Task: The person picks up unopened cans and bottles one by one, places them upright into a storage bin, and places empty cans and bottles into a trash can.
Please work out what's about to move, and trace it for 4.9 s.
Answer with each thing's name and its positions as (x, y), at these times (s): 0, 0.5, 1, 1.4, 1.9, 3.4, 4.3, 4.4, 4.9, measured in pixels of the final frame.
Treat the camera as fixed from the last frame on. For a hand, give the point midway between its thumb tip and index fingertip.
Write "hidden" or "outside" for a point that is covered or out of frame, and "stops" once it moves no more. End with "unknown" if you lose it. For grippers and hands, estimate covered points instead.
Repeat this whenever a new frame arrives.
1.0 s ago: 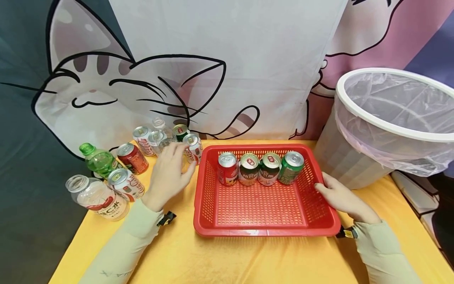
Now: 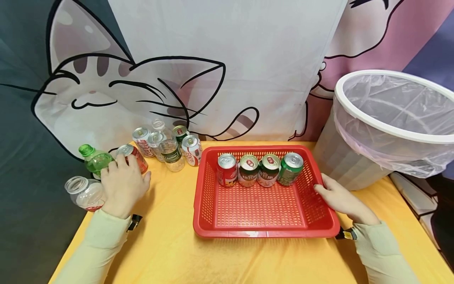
silver and red soda can: hidden hidden (132, 190) (133, 189) (135, 188) (149, 186) (196, 174) (209, 174) (266, 185)
left hand: (136, 168) (133, 172) (130, 179) (130, 178) (136, 177) (148, 185) (195, 172) (209, 171) (272, 185)

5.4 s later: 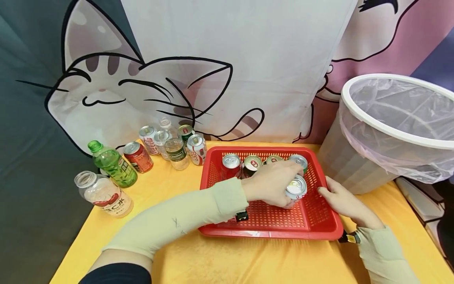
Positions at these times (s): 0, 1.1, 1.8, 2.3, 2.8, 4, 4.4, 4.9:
silver and red soda can: (294, 190) (308, 192) (305, 193) (302, 191) (298, 191) stops
left hand: (298, 190) (309, 191) (308, 191) (304, 188) (287, 184) (206, 152) (176, 143) (160, 135)

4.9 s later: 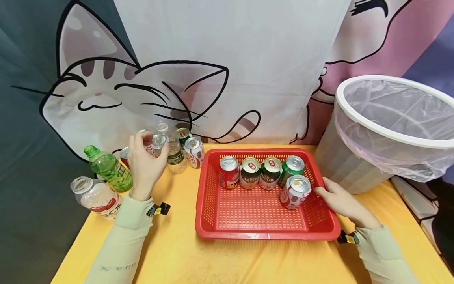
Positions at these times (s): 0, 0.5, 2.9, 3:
clear bottle with dark green label: (173, 151) (173, 151) (223, 110) (240, 102)
left hand: (157, 138) (159, 132) (200, 91) (219, 86)
right hand: (314, 186) (339, 187) unknown

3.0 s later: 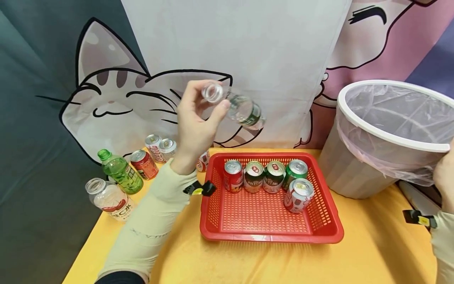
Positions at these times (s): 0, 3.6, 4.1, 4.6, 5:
left hand: (221, 93) (224, 142) (168, 156) (105, 165) (90, 172)

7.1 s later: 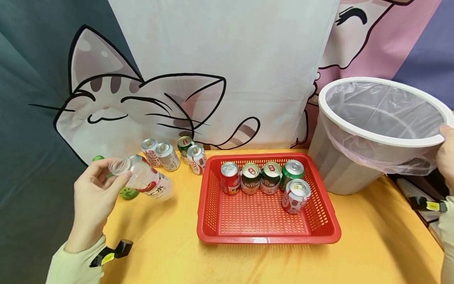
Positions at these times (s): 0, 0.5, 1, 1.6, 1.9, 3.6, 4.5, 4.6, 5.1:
clear bottle with red and white label: (144, 177) (180, 149) (236, 124) (314, 85) (344, 86) hidden hidden hidden hidden
left hand: (123, 168) (159, 139) (218, 113) (294, 75) (326, 75) (351, 117) (269, 119) (257, 122) (210, 144)

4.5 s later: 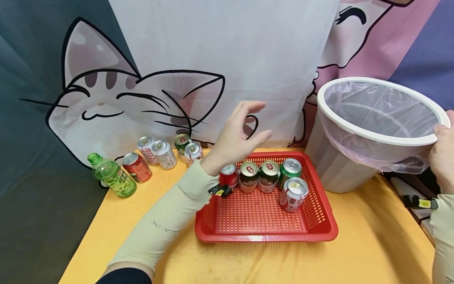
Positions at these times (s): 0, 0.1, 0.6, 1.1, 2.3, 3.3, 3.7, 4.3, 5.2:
green plastic bottle: (113, 175) (113, 175) (113, 175) (113, 175) (114, 177) (116, 177) (120, 173) (155, 144) (265, 91)
left hand: (269, 118) (257, 120) (209, 142) (162, 154) (87, 161) (99, 164) (104, 159) (142, 128) (248, 74)

